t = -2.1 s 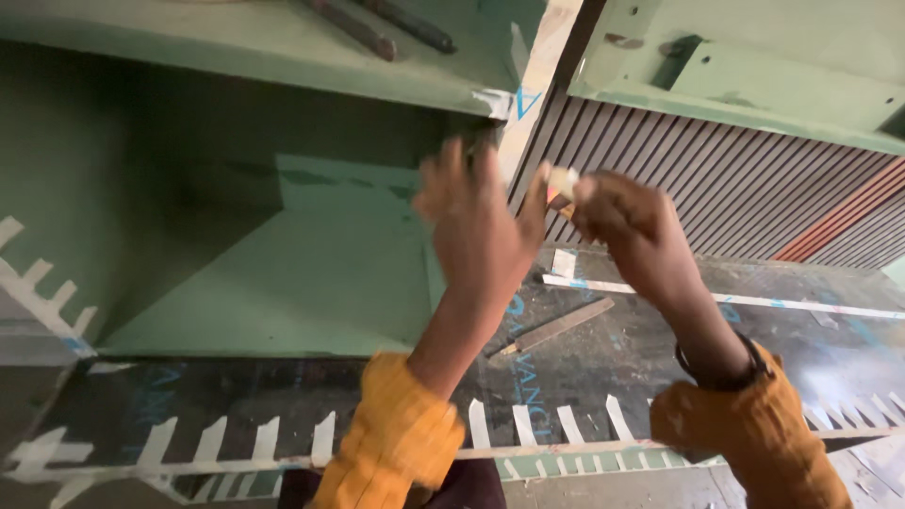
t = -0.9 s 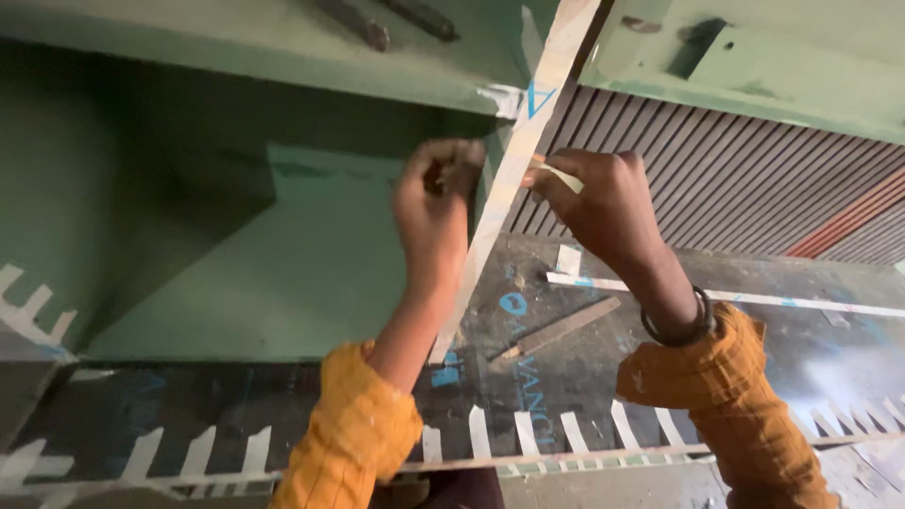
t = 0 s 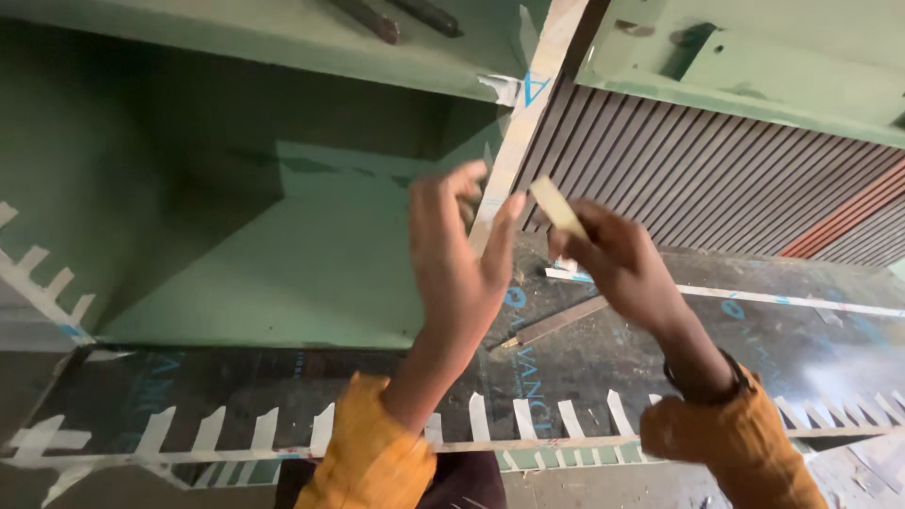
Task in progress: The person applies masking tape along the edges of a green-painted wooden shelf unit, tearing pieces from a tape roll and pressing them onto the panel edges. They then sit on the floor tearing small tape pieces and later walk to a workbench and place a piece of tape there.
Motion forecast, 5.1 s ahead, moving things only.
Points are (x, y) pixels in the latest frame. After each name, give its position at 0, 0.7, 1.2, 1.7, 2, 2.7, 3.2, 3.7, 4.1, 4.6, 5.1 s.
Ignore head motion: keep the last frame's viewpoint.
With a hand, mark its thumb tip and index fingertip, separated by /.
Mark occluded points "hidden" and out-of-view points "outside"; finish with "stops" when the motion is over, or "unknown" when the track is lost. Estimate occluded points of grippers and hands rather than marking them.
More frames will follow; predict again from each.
masking tape roll: (559, 212) (530, 216) (533, 207) (523, 240) (527, 272) (521, 244) (516, 239) (510, 277) (496, 333) (546, 309) (516, 307)
left hand: (535, 188)/(493, 148) (474, 166)/(478, 152) (514, 177)/(478, 155) (509, 192)/(464, 158) (528, 270)/(500, 241) (458, 178)/(449, 176) (497, 215)/(466, 215) (497, 254)/(463, 232) (479, 335)/(469, 322) (416, 286)/(408, 270) (456, 289)/(449, 279)
right hand: (547, 232)/(541, 225) (509, 229)/(514, 215) (502, 204)/(501, 204) (505, 202)/(514, 232) (532, 321)/(526, 287) (495, 249)/(493, 240) (486, 233)/(484, 221) (522, 271)/(518, 280) (496, 390)/(498, 344) (524, 326)/(534, 318) (492, 329)/(507, 319)

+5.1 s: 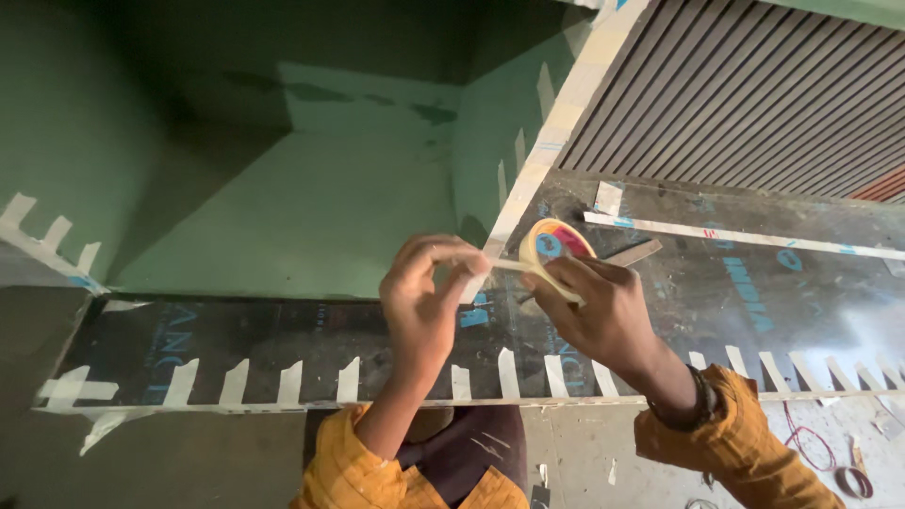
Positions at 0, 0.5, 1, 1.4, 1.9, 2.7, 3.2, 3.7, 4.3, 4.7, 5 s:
masking tape roll: (557, 259) (547, 213) (543, 206) (537, 206) (545, 242) (529, 282) (536, 257) (534, 244) (522, 233) (517, 246) (513, 258)
left hand: (494, 242)/(486, 231) (492, 157)/(491, 151) (533, 206)/(496, 175) (523, 194)/(487, 198) (546, 171)/(491, 155) (520, 274)/(510, 264) (467, 227)/(454, 224) (474, 223)/(458, 218) (506, 237)/(481, 208) (501, 224)/(475, 194) (501, 210)/(470, 177)
right hand: (529, 282)/(545, 271) (525, 231)/(521, 214) (513, 205)/(508, 190) (512, 199)/(502, 187) (544, 203)/(542, 236) (527, 322)/(526, 284) (515, 279)/(528, 270) (508, 251)/(515, 233) (505, 237)/(499, 223) (499, 231)/(495, 222) (493, 221)/(493, 212)

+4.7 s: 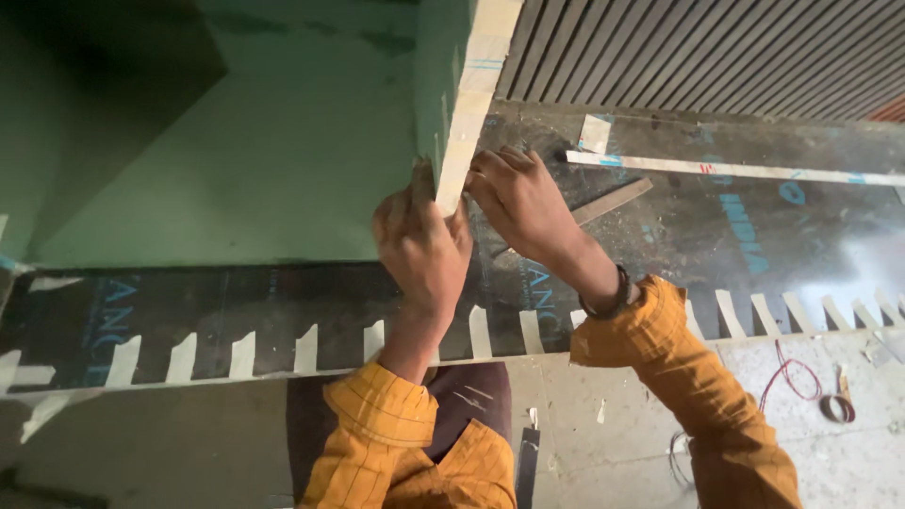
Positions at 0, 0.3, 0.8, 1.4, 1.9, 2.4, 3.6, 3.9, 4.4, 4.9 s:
masking tape roll: (483, 193) (478, 206) (491, 216) (532, 238) (600, 299) (601, 304) (593, 300) (593, 297) (496, 316) (522, 335)
left hand: (459, 168)/(421, 134) (460, 151)/(415, 113) (448, 246)/(428, 201) (437, 255)/(424, 230) (432, 262)/(403, 250) (420, 272)/(401, 242) (424, 267)/(405, 240) (421, 265)/(399, 231) (462, 355)/(456, 315) (437, 366)/(428, 359)
right hand: (460, 177)/(456, 166) (453, 165)/(453, 155) (474, 238)/(472, 199) (515, 258)/(518, 229) (561, 312)/(581, 292) (563, 315)/(583, 297) (555, 306)/(574, 294) (559, 303)/(572, 290) (491, 363)/(487, 348) (494, 375)/(499, 361)

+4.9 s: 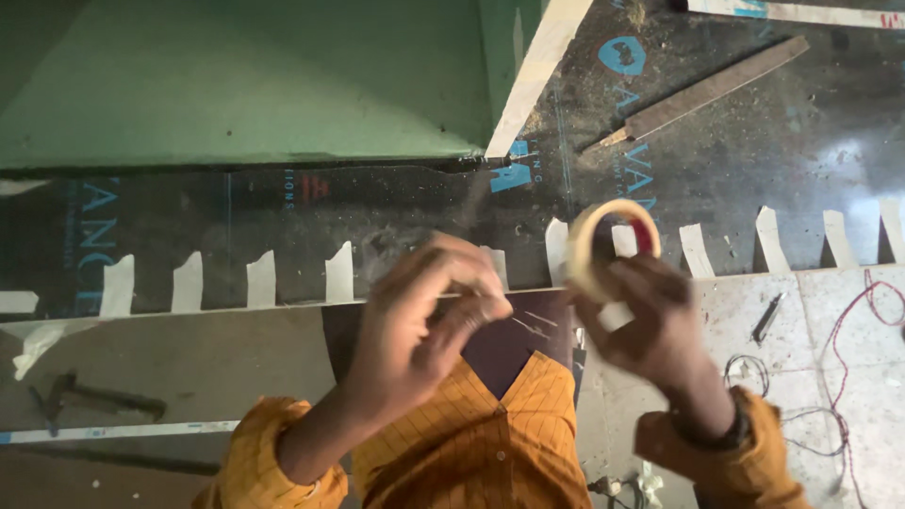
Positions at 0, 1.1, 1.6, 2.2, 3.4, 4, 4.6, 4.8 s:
masking tape roll: (612, 250) (587, 260) (598, 144) (579, 66) (542, 56) (602, 38) (544, 65) (541, 46)
left hand: (516, 292)/(502, 282) (544, 293)/(538, 273) (478, 148)/(466, 149) (465, 87)/(451, 77) (509, 93)/(463, 29) (504, 53)/(446, 4) (453, 152)/(434, 52) (448, 155)/(445, 58)
right hand: (572, 300)/(580, 282) (547, 327)/(565, 302) (560, 180)/(573, 165) (537, 108)/(550, 83) (534, 94)/(530, 77) outside/(589, 28) (502, 98)/(538, 49) (493, 101)/(532, 45)

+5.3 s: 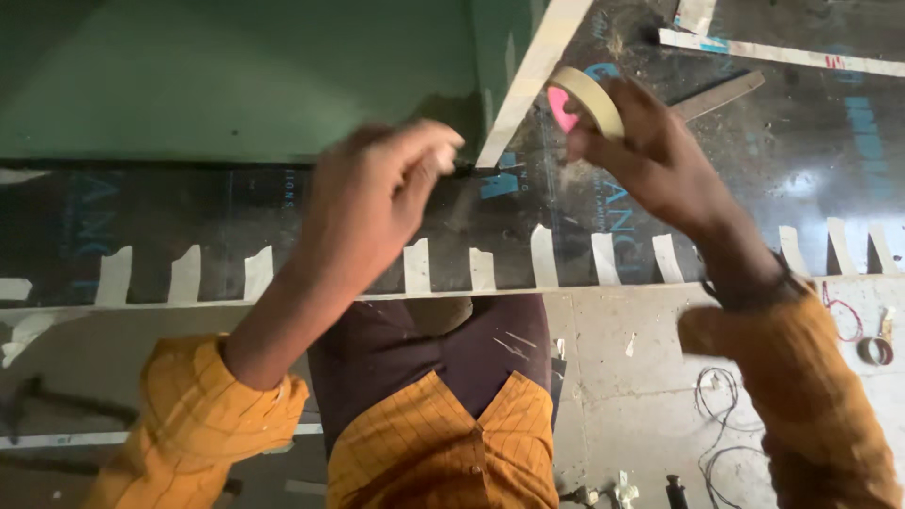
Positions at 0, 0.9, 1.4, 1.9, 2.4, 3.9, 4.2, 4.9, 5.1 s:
masking tape roll: (584, 106) (573, 212) (557, 162) (561, 140) (553, 115) (538, 90) (543, 91) (557, 94) (557, 94)
left hand: (453, 164)/(456, 143) (490, 249)/(475, 224) (456, 160)/(448, 163) (435, 136)/(438, 117) (447, 114)/(456, 58) (480, 134)/(452, 74) (483, 120)/(455, 68) (463, 167)/(464, 71) (415, 167)/(417, 85)
right hand: (574, 143)/(572, 118) (539, 274)/(559, 252) (527, 206)/(541, 180) (520, 164)/(536, 155) (519, 148)/(522, 130) (499, 116)/(497, 101) unknown

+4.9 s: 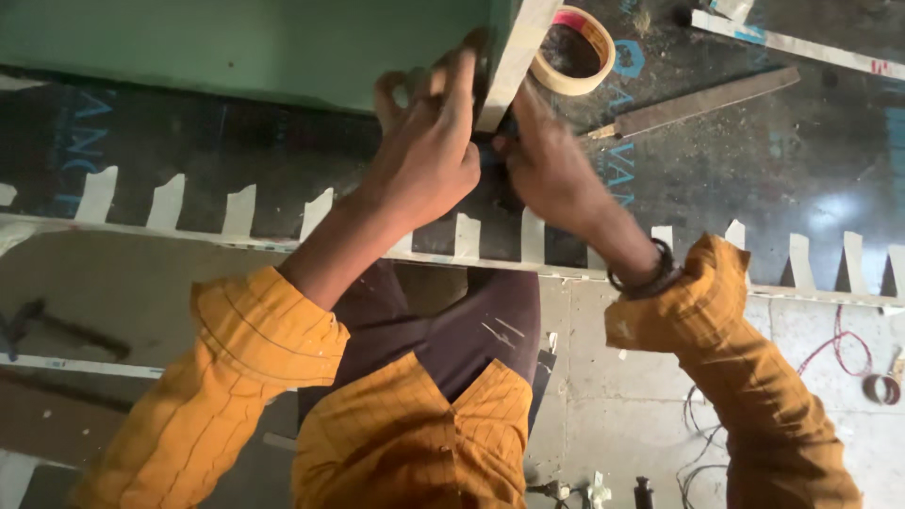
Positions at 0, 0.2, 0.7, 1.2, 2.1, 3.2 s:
left hand: (466, 132)/(473, 22) (415, 123)/(420, 29) (248, 142)/(227, 90) (388, 163)/(406, 115) (483, 134)/(488, 113) outside
right hand: (502, 138)/(503, 46) (505, 134)/(522, 57) (508, 138)/(540, 130) (541, 154)/(538, 144) (530, 146)/(524, 104) (561, 155)/(567, 140)

